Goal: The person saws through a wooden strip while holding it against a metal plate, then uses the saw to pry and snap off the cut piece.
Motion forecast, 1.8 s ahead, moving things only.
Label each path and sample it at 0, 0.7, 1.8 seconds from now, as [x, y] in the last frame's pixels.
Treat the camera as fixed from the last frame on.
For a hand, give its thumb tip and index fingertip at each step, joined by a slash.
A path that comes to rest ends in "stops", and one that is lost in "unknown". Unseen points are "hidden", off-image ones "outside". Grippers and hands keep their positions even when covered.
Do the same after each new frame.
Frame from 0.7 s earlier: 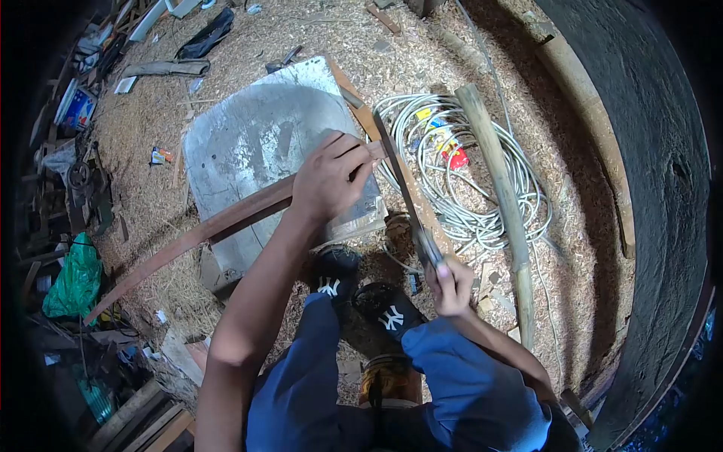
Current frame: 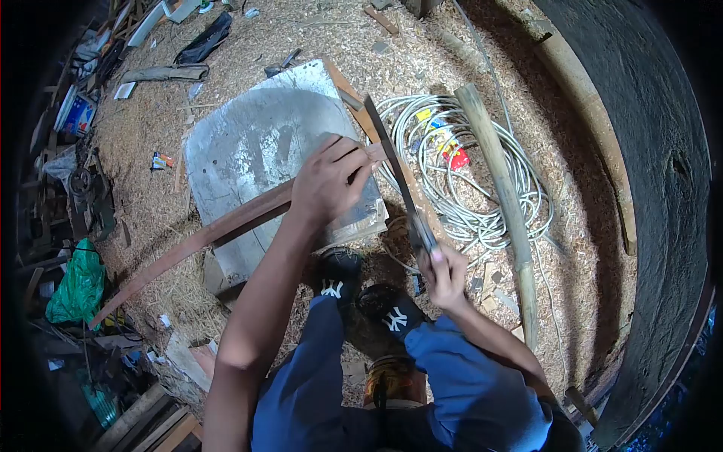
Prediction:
hand saw: [404, 192] [410, 207] [405, 189]
right hand: [438, 247]/[431, 268] [444, 259]/[441, 280] [436, 241]/[431, 263]

